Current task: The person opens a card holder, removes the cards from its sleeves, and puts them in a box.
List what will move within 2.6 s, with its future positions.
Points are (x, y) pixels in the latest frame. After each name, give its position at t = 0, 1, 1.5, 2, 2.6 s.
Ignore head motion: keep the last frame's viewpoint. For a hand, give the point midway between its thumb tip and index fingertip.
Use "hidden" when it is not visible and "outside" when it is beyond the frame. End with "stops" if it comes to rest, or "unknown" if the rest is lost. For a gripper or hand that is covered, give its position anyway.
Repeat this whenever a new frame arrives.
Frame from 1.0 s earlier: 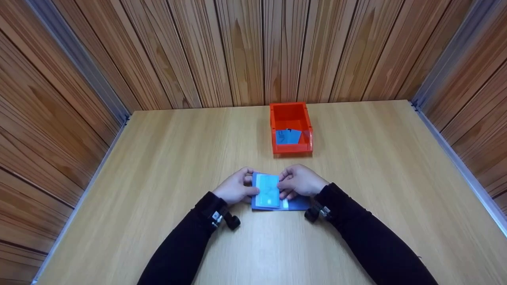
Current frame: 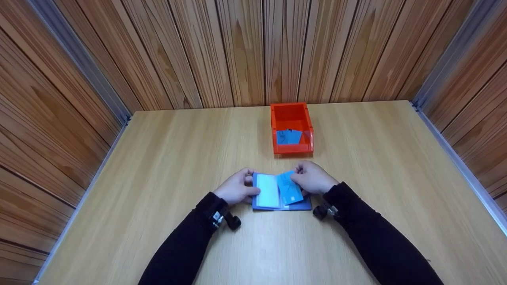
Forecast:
light blue plastic card: (289, 188) (298, 154) (293, 121) (284, 131) (284, 134)
right hand: (297, 178) (311, 146) (303, 118) (295, 129) (290, 133)

